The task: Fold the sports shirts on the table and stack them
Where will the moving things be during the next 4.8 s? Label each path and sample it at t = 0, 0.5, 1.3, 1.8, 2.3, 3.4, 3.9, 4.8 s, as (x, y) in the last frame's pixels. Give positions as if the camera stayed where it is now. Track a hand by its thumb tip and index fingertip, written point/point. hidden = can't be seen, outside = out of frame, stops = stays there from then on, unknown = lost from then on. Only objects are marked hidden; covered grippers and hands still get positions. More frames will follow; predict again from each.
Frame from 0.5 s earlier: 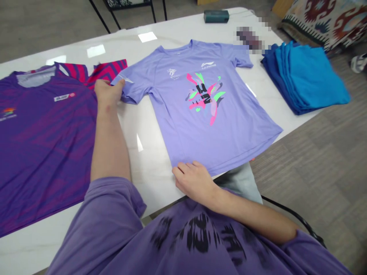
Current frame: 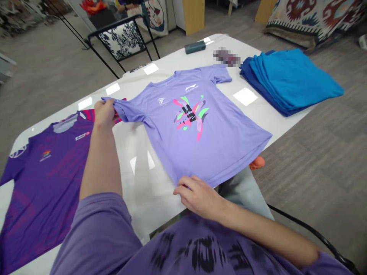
lavender sports shirt: (195, 125) (213, 120) (204, 125) (197, 122) (202, 121) (207, 122) stops
left hand: (116, 91)/(117, 102) (176, 60)/(174, 69) (182, 117)/(175, 105) (181, 117)/(172, 107) (181, 117)/(170, 107) (186, 124)/(172, 109) (217, 76)/(213, 75) (165, 61)/(168, 73)
right hand: (182, 193)/(176, 194) (226, 173)/(216, 162) (148, 91)/(150, 88) (145, 83)/(148, 82) (173, 81)/(178, 78) (228, 185)/(217, 168) (263, 131)/(268, 130) (254, 150)/(249, 149)

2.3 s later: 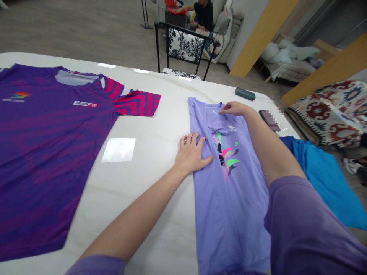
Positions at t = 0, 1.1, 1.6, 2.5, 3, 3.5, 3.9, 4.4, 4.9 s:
lavender sports shirt: (228, 172) (240, 184) (235, 184) (245, 191) (228, 186) (226, 179) (230, 177) (229, 181) (227, 187)
left hand: (212, 157)/(206, 139) (213, 168)/(206, 140) (266, 139)/(260, 134) (235, 99)/(226, 107) (220, 112)/(210, 105) (230, 108)/(227, 106) (237, 115)/(234, 109) (216, 133)/(216, 131) (235, 139)/(230, 126)
right hand: (218, 113)/(223, 112) outside/(238, 269) (295, 233)/(297, 233) outside (274, 269)/(264, 265) (268, 266)/(261, 260) (253, 262)/(249, 249) (254, 274)/(257, 240) outside/(257, 235)

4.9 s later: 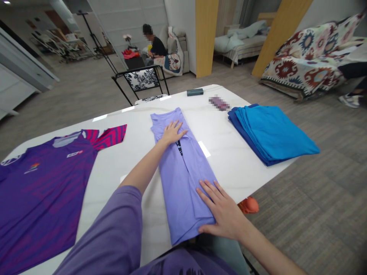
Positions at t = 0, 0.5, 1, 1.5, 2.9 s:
lavender sports shirt: (183, 167) (183, 167) (183, 189) (179, 193) (182, 174)
left hand: (185, 130)/(181, 122) (179, 223)/(180, 191) outside (122, 198)/(137, 191) (160, 166)/(149, 161)
right hand: (200, 235)/(196, 188) (225, 214)/(209, 198) (235, 255)/(220, 255) (202, 180)/(203, 178) (190, 162)/(201, 151)

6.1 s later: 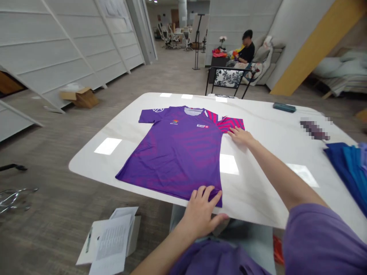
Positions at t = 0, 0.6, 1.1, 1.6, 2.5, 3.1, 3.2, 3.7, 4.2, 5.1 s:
dark purple and pink sports shirt: (181, 149) (230, 165) (228, 155) (234, 147) (229, 159) (242, 157) (242, 157) (242, 157) (236, 154) (259, 157)
left hand: (228, 218)/(223, 192) (229, 132)/(229, 127) (219, 117)/(214, 111) (208, 167)/(210, 150) (190, 121)/(190, 120) (203, 151)/(203, 136) (209, 186)/(213, 166) (181, 129)/(176, 126) (183, 119)/(178, 123) unknown
right hand: (228, 132)/(229, 128) (268, 137)/(269, 134) (245, 119)/(248, 114) (266, 177)/(271, 161) unknown

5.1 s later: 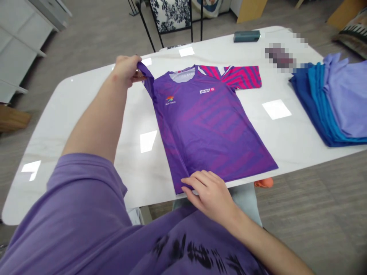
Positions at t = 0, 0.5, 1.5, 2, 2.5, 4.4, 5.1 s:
dark purple and pink sports shirt: (206, 126) (225, 126) (210, 132) (214, 131) (210, 133) (201, 127) (206, 128)
right hand: (185, 187)/(184, 183) (219, 180)/(215, 174) (203, 73)/(209, 70) (211, 71)/(216, 64) (260, 144)/(263, 140) (230, 177)/(224, 174) (224, 177)/(225, 169)

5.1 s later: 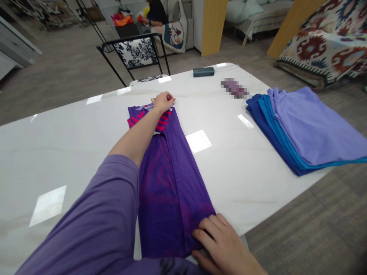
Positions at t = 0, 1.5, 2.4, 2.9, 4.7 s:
dark purple and pink sports shirt: (169, 176) (160, 199) outside (157, 175) (162, 234)
left hand: (174, 99)/(172, 99) outside/(155, 261) unknown
right hand: (193, 250)/(193, 236) outside/(192, 234) outside (162, 135)/(167, 127) (287, 216)/(283, 159)

